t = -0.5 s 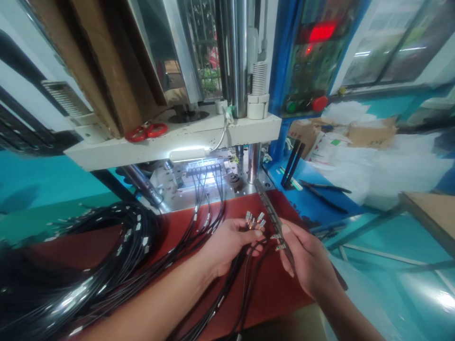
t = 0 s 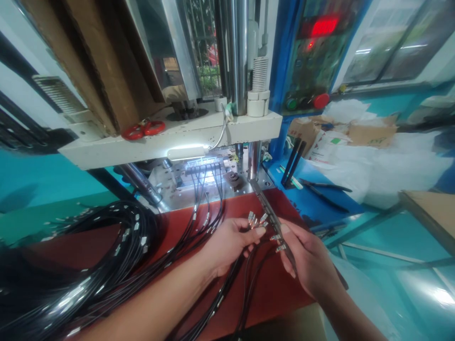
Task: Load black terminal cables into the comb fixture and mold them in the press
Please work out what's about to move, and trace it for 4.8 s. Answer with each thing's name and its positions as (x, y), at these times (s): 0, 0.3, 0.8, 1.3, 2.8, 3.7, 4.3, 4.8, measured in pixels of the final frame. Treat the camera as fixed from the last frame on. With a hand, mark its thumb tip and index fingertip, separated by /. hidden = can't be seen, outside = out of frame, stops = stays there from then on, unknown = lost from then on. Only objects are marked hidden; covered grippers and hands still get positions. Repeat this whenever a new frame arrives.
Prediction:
bunch of black terminal cables: (233, 271) (233, 272) (233, 271) (232, 271) (229, 267) (218, 270) (221, 262) (223, 261)
left hand: (269, 230)/(263, 238) (273, 233)/(263, 241) (273, 235)/(264, 241) (274, 236)/(265, 243) (267, 224)/(259, 232) (240, 233)/(236, 225) (250, 210)/(245, 215) (259, 221)/(252, 219)

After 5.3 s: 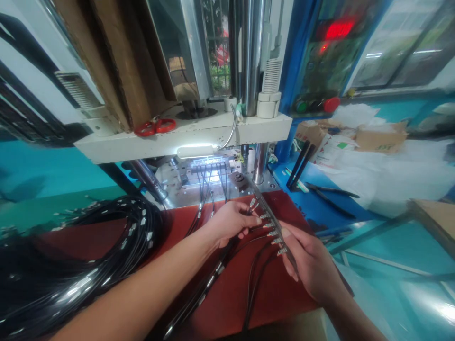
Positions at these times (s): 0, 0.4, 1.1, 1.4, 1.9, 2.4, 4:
left hand: (266, 220)/(259, 222) (268, 217)/(259, 223) (248, 206)/(244, 210) (260, 216)/(252, 217) (259, 216)/(255, 219) (260, 215)/(256, 217) (257, 207)/(253, 216)

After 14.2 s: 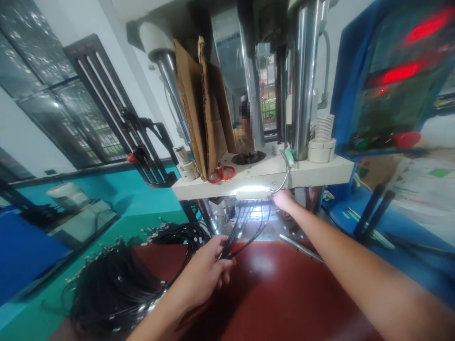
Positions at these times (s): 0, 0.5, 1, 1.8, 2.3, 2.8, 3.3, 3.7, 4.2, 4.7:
bunch of black terminal cables: (240, 239) (253, 250) (255, 253) (258, 247) stops
left hand: (232, 261)/(234, 245) (252, 274)/(256, 253) (248, 274)/(249, 246) (250, 253)/(255, 241) (251, 254)/(256, 242) (249, 253)/(256, 240) stops

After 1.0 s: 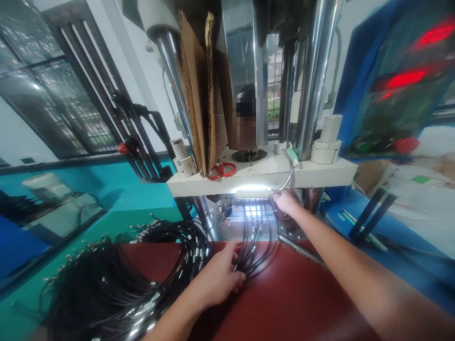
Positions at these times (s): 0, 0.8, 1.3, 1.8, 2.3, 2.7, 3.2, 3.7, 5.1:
left hand: (245, 275)/(246, 246) (248, 254)/(254, 241) (249, 255)/(255, 243) (247, 254)/(254, 241) (246, 254)/(253, 241) (246, 256)/(254, 245) (246, 256)/(254, 244) (246, 257)/(254, 244) (242, 207)/(248, 199)
right hand: (271, 195)/(274, 193) (271, 208)/(269, 206) (263, 204)/(265, 204) (258, 204)/(261, 203) (252, 204)/(257, 204) (247, 203)/(253, 207) (244, 204)/(248, 203) (243, 206)/(245, 201) (262, 205)/(260, 199)

